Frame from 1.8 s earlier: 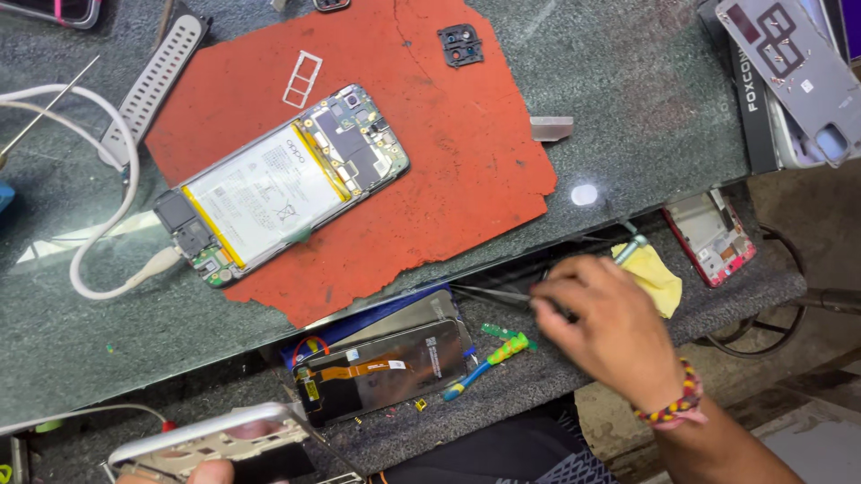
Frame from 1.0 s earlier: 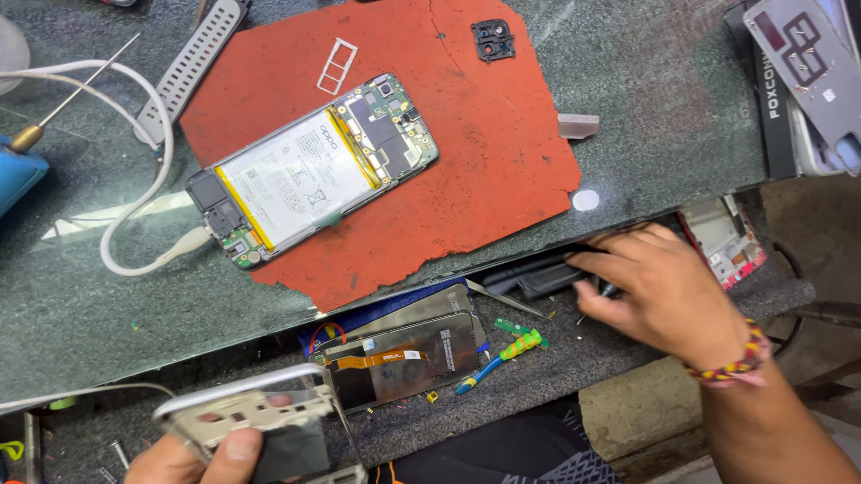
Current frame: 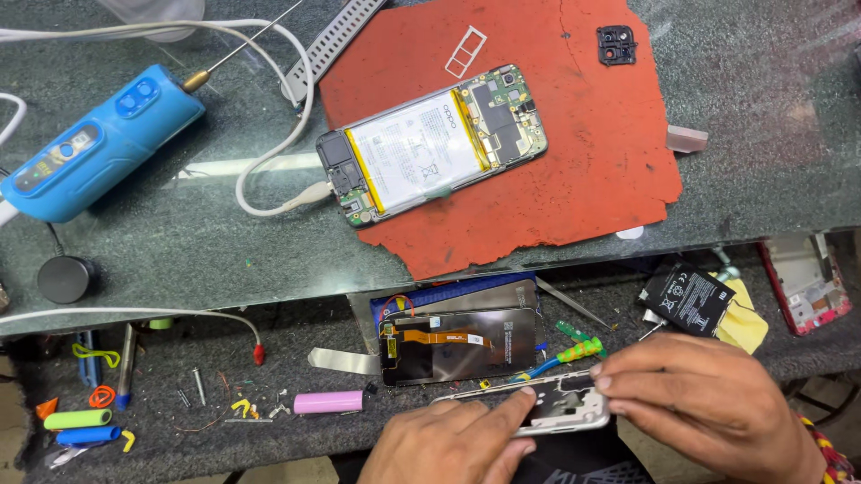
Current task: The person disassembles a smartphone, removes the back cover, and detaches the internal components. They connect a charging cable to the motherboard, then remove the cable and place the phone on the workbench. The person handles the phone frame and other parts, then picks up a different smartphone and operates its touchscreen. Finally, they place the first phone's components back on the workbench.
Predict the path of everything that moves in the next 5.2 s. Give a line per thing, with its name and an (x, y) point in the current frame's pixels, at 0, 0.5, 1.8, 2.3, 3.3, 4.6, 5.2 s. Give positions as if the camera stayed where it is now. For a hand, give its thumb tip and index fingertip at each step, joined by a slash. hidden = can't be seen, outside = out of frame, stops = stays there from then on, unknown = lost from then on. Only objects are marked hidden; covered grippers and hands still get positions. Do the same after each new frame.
silver phone frame: (525, 406) (535, 409) (658, 290) (646, 271) (643, 269) (636, 284) (627, 287)
small metal screw: (199, 386) (199, 386) hidden hidden hidden (327, 392) (400, 381)
left hand: (522, 461)/(522, 398) (493, 454)/(497, 403) (204, 416)/(201, 404) (222, 412)/(218, 401) (118, 441)/(110, 422) (315, 398)/(327, 385) (396, 403)/(393, 355)
right hand: (619, 409)/(613, 386) (619, 413)/(602, 390) (711, 304)/(705, 309) (704, 298)/(699, 302) (699, 288)/(696, 289) stops

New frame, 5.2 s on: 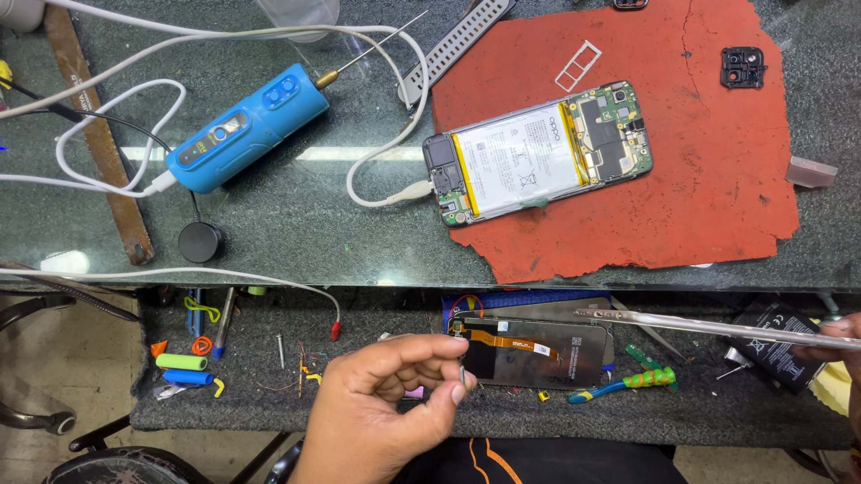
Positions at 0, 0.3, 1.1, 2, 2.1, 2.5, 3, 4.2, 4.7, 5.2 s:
opened Oppo smartphone: (537, 153) (537, 153) (537, 153) (537, 153) (537, 153) (537, 153) (537, 153) (537, 153) (550, 150) (553, 167)
silver phone frame: (713, 328) (715, 329) (679, 317) (620, 296) (604, 300) (587, 305) (568, 348) (659, 380) (606, 373) (606, 363)
left hand: (456, 394)/(459, 350) (454, 394)/(463, 360) (411, 388)/(409, 374) (481, 324)/(482, 273) (475, 323)/(484, 282) (465, 323)/(468, 292) (467, 366)/(480, 394) (485, 274)/(499, 236) (551, 201)/(535, 110) (544, 228)/(535, 172)
right hand: (799, 349)/(798, 340) (793, 345)/(794, 335) (780, 321)/(783, 308) (734, 292)/(753, 274) (716, 299)/(736, 276) (700, 314)/(719, 290) (708, 355)/(737, 359) (796, 375)/(827, 349) (721, 354)/(738, 335) (721, 348)/(736, 330)

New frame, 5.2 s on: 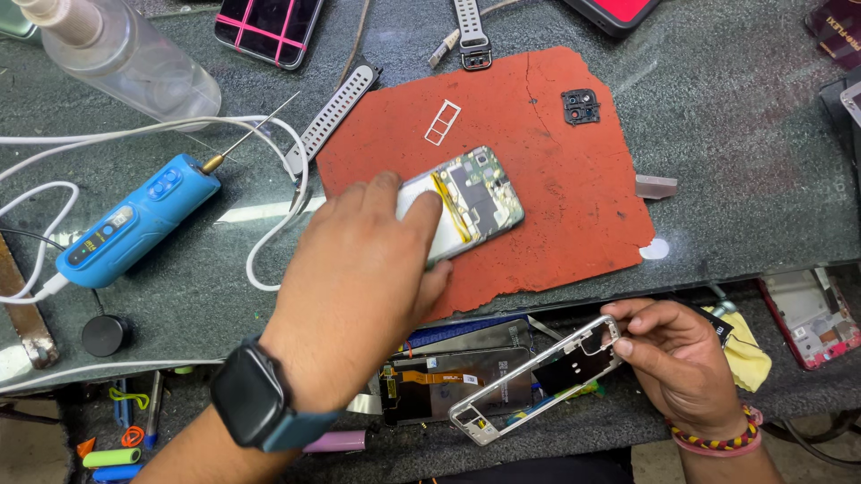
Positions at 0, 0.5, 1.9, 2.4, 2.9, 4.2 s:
opened Oppo smartphone: (430, 218) (411, 177) (425, 230) (421, 236) (420, 240) (421, 244)
left hand: (435, 273)/(416, 225) (405, 192)/(377, 200) (416, 266)/(422, 227) (415, 298)/(430, 237) (427, 307)/(457, 246) (444, 337)/(459, 263)
right hand: (629, 345)/(636, 328) (629, 339)/(636, 323) (614, 337)/(620, 325) stops

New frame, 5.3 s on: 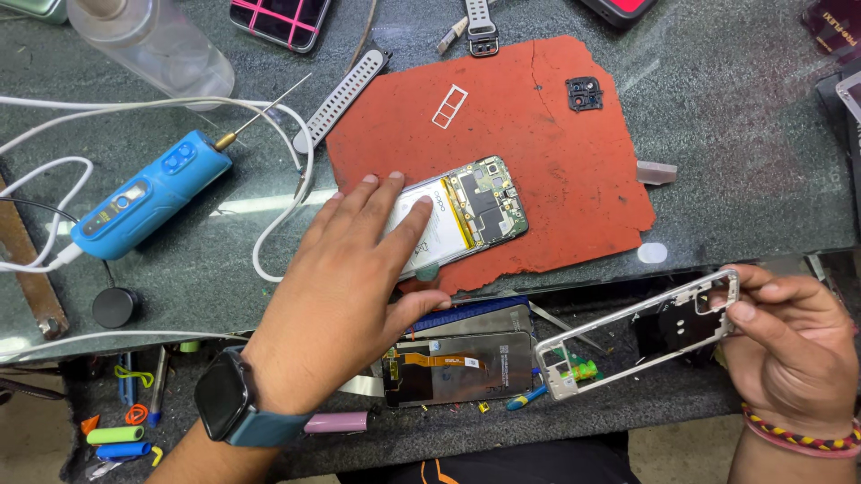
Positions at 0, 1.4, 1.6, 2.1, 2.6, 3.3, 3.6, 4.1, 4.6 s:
opened Oppo smartphone: (430, 226) (408, 197) (406, 197) (399, 195) (439, 220) (506, 266) (503, 266) (508, 260) (507, 259)
silver phone frame: (638, 333) (617, 335) (617, 335) (589, 342) (578, 339) (565, 347) (557, 353) stops
left hand: (440, 300)/(421, 204) (376, 229)/(381, 192) (368, 221)/(376, 190) (360, 216)/(370, 189) (385, 259)/(408, 239) (460, 328)/(463, 274) (444, 322)/(466, 266) (438, 305)/(472, 262) (439, 304)/(470, 261)
right hand: (743, 308)/(763, 308) (714, 307)/(731, 298) (713, 310)/(730, 299) (679, 310)/(685, 296) (655, 303)/(653, 293) (494, 371)/(510, 249) (518, 311)/(510, 256) (552, 286)/(522, 256) (544, 297)/(520, 254)

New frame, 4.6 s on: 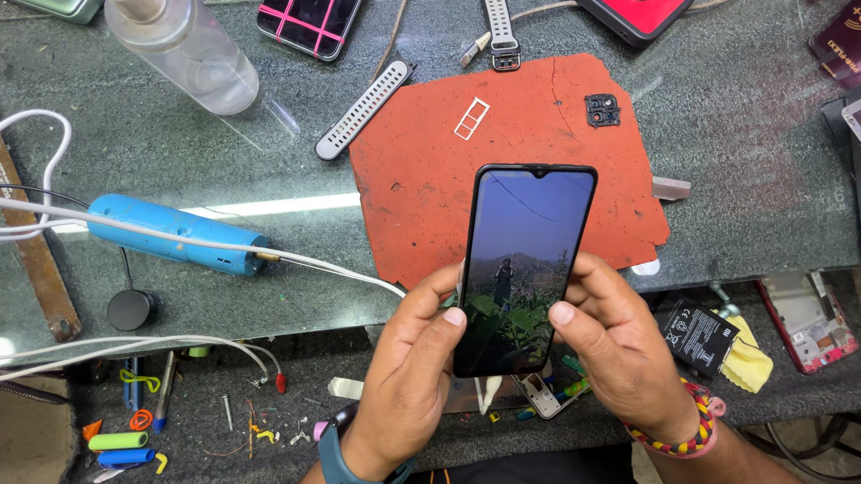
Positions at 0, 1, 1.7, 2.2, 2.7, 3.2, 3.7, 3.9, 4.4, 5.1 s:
opened Oppo smartphone: (522, 269) (525, 280) (524, 281) (528, 282) (527, 284) (531, 290) (530, 282) (529, 281) (526, 283) (375, 251)
left hand: (455, 313)/(485, 271) (453, 321)/(486, 280) (454, 322)/(485, 281) (455, 324)/(488, 283) (459, 326)/(487, 286) (465, 331)/(495, 290) (459, 324)/(489, 282) (458, 328)/(482, 282) (454, 332)/(479, 307) (314, 332)/(324, 275)
right hand: (559, 308)/(533, 264) (587, 332)/(582, 255) (561, 330)/(586, 222) (597, 296)/(630, 178) (568, 276)/(572, 182) (617, 220)/(588, 201) (589, 282)/(584, 172) (575, 293)/(568, 185) (603, 261)/(556, 236) (572, 320)/(542, 267)

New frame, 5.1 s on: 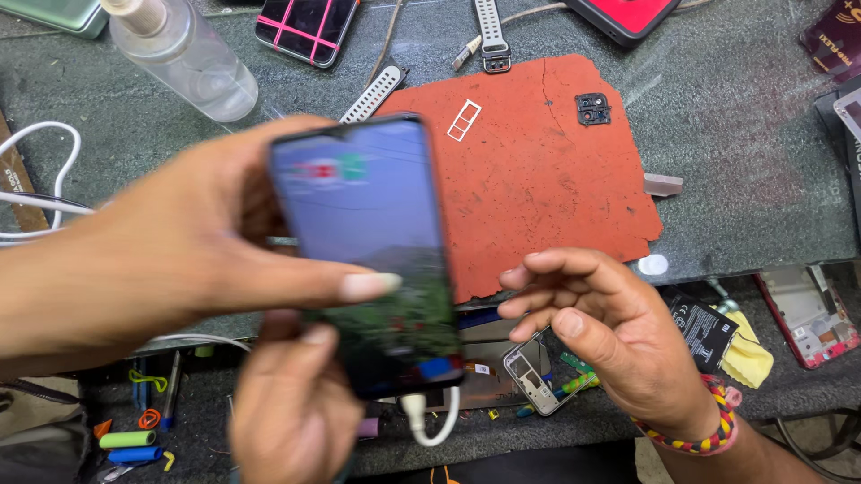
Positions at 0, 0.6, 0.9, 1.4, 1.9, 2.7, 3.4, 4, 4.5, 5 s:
blue rotary tool: (178, 233) (178, 233) (178, 233) (143, 276) (122, 240) (137, 291) stops
stack of phone display and blue pack: (482, 360) (482, 360) (482, 360) (482, 360) (482, 360) (482, 360) (482, 360) (445, 383) (455, 412) (539, 355)
white charging cable: (202, 339) (202, 339) (202, 339) (202, 339) (86, 219) (72, 465) (49, 469) stops
left hand: (312, 331)/(321, 277) outside (33, 425)/outside (241, 309)/(130, 279) (161, 284)/(73, 259) (225, 452)/(152, 448) (322, 380)/(324, 350) (298, 391)/(291, 348) (319, 391)/(308, 344) (316, 389)/(300, 343)
right hand: (561, 316)/(532, 265) (516, 340)/(496, 306) (503, 345)/(486, 317) (493, 362)/(476, 340) (492, 376)/(475, 351) (484, 384)/(467, 359) (480, 392)/(471, 350) (477, 421)/(456, 334) (499, 428)/(495, 388) (601, 378)/(603, 341)

